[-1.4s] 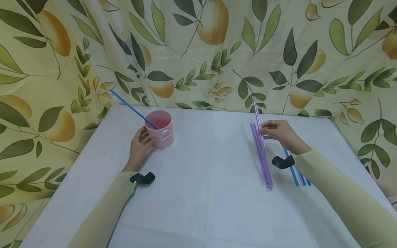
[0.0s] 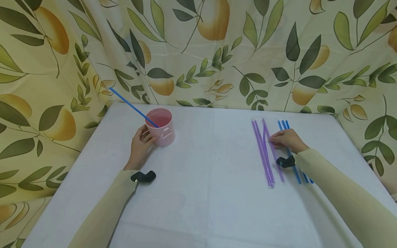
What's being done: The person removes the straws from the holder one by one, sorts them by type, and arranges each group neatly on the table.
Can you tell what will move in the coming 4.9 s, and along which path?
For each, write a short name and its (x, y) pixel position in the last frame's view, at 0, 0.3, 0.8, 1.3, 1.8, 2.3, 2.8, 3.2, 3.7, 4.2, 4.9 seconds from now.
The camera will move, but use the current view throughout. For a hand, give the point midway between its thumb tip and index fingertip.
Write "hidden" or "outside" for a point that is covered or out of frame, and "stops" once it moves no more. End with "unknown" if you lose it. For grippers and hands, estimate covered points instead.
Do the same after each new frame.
blue straw: (135, 108) (135, 108) (135, 108) (135, 108) (135, 108) (135, 108) (135, 108) (134, 110) (137, 106) (147, 91) (179, 53)
right hand: (277, 140) (277, 140) (276, 126) (256, 95) (199, 86) (156, 99) (144, 108) (142, 112) (144, 108) (151, 90) (183, 58)

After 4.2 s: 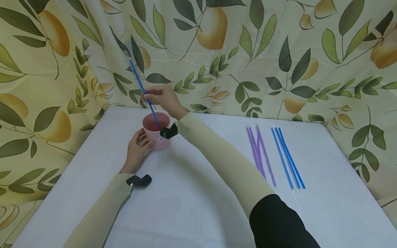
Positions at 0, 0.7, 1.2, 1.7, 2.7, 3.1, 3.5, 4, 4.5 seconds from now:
blue straw: (146, 95) (179, 60) (232, 83) (284, 107) (301, 151) (296, 153) (296, 156) stops
right hand: (151, 94) (183, 64) (236, 83) (288, 103) (304, 139) (298, 143) stops

